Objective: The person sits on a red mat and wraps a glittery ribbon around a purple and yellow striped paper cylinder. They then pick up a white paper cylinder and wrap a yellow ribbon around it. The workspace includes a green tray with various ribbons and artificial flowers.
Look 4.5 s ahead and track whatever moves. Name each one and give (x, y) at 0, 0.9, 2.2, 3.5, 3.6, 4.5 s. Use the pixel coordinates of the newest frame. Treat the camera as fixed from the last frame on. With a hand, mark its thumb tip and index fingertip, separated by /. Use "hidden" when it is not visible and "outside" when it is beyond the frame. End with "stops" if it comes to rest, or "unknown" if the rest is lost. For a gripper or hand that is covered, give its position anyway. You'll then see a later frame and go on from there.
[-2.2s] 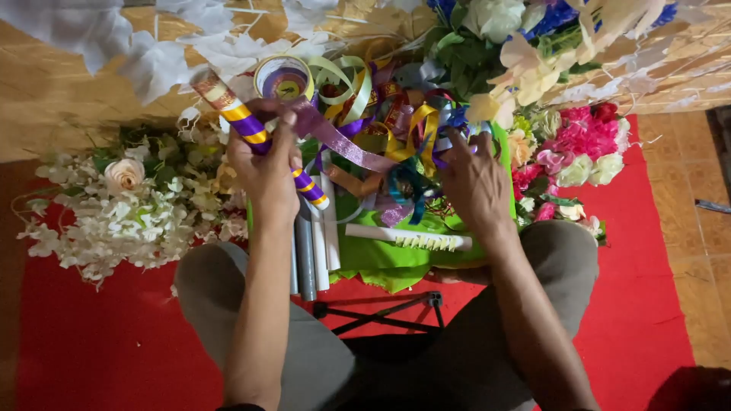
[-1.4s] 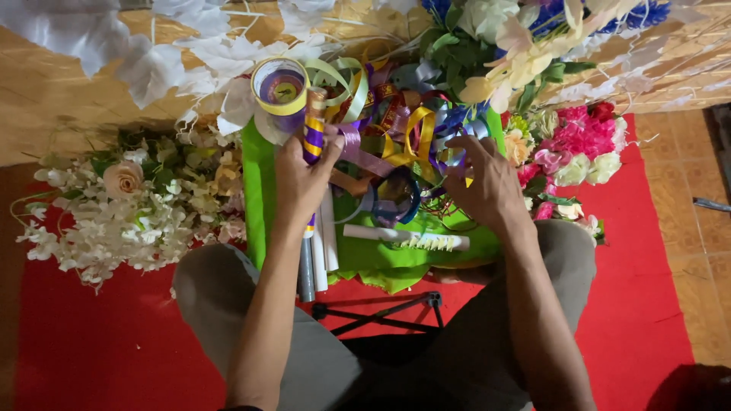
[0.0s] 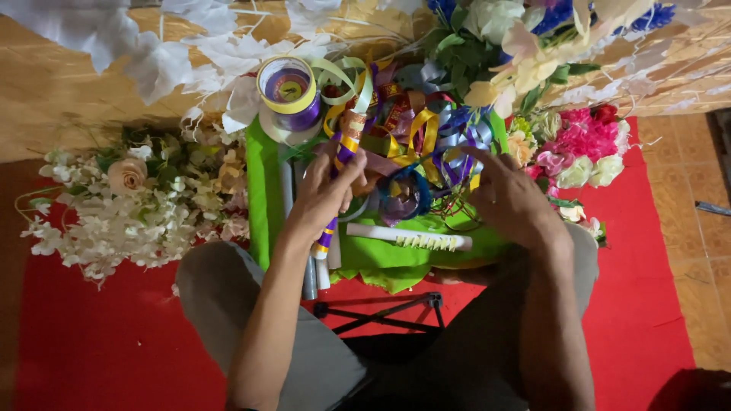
purple and yellow striped paper cylinder: (339, 183) (381, 231) (392, 254) (382, 253) (386, 256) (381, 259)
copper glitter ribbon: (353, 123) (422, 198) (423, 211) (436, 227) (442, 234) (417, 203)
left hand: (360, 157)/(357, 149) (403, 209)/(415, 191) (411, 218)/(441, 214) (417, 251)/(415, 224) (421, 256)/(413, 234) (434, 255)/(429, 233)
right hand: (484, 198)/(464, 145) (452, 203)/(455, 175) (427, 226)/(445, 199) (450, 238)/(427, 211) (464, 232)/(426, 219) (438, 232)/(429, 174)

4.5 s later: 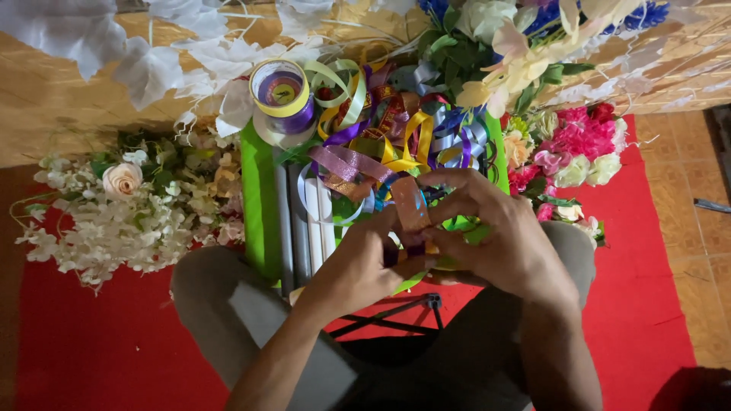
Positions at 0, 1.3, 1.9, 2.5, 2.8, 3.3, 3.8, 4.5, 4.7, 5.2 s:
purple and yellow striped paper cylinder: (375, 265) (367, 248) (372, 254) (369, 273) (366, 273) (367, 262) (369, 251) (368, 249) (368, 249) (365, 254)
copper glitter ribbon: (410, 208) (404, 215) (412, 221) (433, 266) (432, 266) (415, 245) (412, 242) stops
left hand: (428, 260)/(422, 238) (397, 232)/(389, 207) (405, 247)/(406, 210) (415, 285)/(414, 265) (412, 285)/(415, 264) (408, 267)/(403, 241) (407, 261)/(400, 231) (396, 258)/(409, 230) (397, 248)/(407, 225) (410, 263)/(410, 212)
right hand: (432, 237)/(421, 179) (414, 244)/(416, 233) (415, 238)/(422, 230) (430, 245)/(417, 240) (439, 242)/(416, 234) (414, 255)/(405, 234) (416, 255)/(410, 228) (418, 255)/(412, 225) (421, 257)/(413, 226) (415, 250)/(408, 215)

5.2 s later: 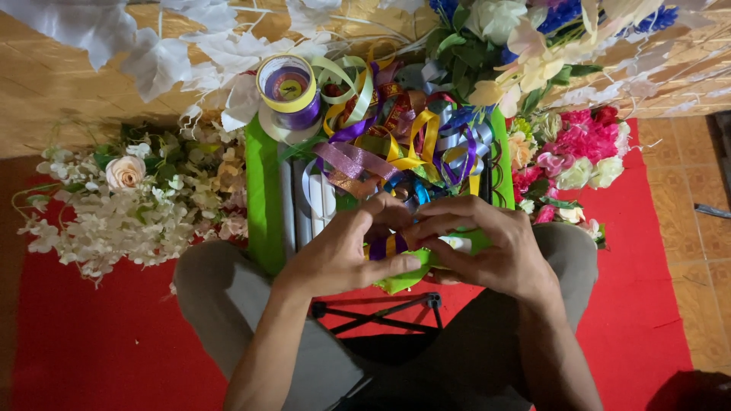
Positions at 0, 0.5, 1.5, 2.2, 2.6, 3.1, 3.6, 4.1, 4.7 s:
purple and yellow striped paper cylinder: (372, 250) (369, 249) (357, 241) (363, 246) (364, 238) (365, 238) (374, 245) (371, 232) (366, 231)
copper glitter ribbon: (416, 239) (412, 233) (423, 239) (401, 207) (398, 202) (396, 199) (423, 211) (430, 208) (432, 207)
left hand: (418, 260)/(418, 210) (409, 257)/(405, 208) (401, 248)/(397, 219) (404, 253)/(399, 221) (412, 246)/(401, 222) (421, 242)/(413, 217) (406, 221)/(416, 214) (412, 239)/(393, 220) (409, 223)/(394, 221)
right hand: (422, 248)/(417, 212) (420, 241)/(418, 205) (430, 280)/(444, 295) (444, 233)/(431, 179) (417, 242)/(414, 207) (417, 241)/(428, 214) (424, 225)/(419, 210) (422, 223)/(418, 198) (417, 225)/(417, 194)

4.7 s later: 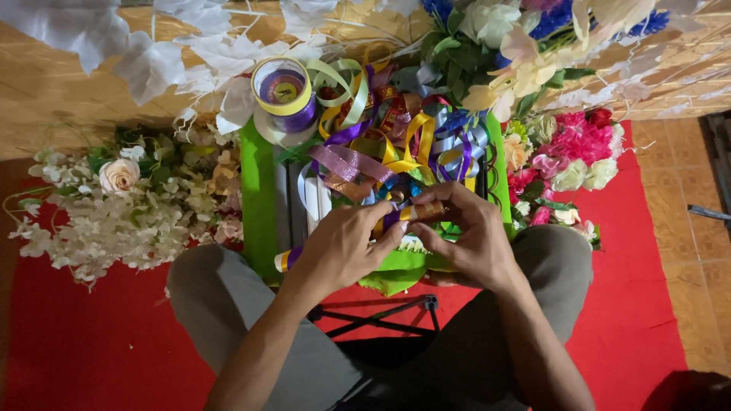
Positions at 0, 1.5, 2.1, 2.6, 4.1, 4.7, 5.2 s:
purple and yellow striped paper cylinder: (362, 234) (363, 236) (363, 236) (360, 227) (314, 225) stops
copper glitter ribbon: (428, 210) (431, 214) (432, 214) (430, 206) (382, 194) stops
left hand: (405, 226)/(390, 224) (409, 229)/(396, 223) (408, 230)/(397, 223) (404, 222)/(393, 209) (360, 211)/(354, 209) stops
right hand: (413, 228)/(413, 198) (418, 231)/(418, 207) (418, 229)/(419, 209) (412, 220)/(414, 200) (403, 241)/(404, 243) (404, 245)/(404, 244) (399, 249)/(398, 246)

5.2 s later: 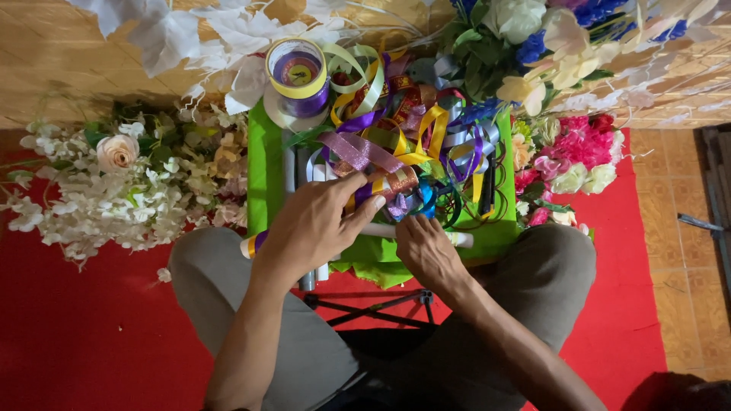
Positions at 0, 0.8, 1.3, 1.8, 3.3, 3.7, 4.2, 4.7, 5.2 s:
purple and yellow striped paper cylinder: (331, 211) (333, 224) (348, 236) (346, 235) (349, 233) (350, 229) (357, 222) (360, 213) (358, 210)
copper glitter ribbon: (401, 182) (408, 199) hidden hidden hidden hidden hidden (420, 202) (425, 197)
left hand: (378, 199)/(371, 198) (384, 219)/(371, 218) (407, 236)/(394, 227) (409, 230)/(393, 231) (416, 250)/(396, 226) (413, 231)/(399, 220) (393, 221)/(399, 197) (395, 223)/(388, 213) (398, 222)/(393, 202)
right hand: (403, 241)/(402, 238) (448, 242)/(443, 234) (419, 251)/(418, 227) (419, 223)/(420, 217) (414, 230)/(421, 222) (421, 216)/(424, 217) (416, 211)/(420, 213) (409, 194)/(402, 187) (408, 204)/(400, 183)

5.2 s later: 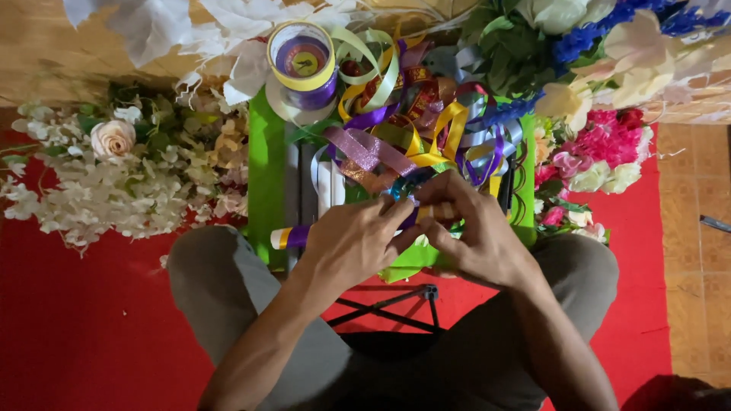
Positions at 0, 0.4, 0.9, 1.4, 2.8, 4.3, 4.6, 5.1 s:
right hand: (423, 221)/(415, 196) (419, 216)/(415, 205) (427, 217)/(422, 202) (423, 218)/(420, 203) (428, 207)/(430, 182) (431, 212)/(440, 183) (426, 220)/(438, 178) (419, 248)/(417, 226)

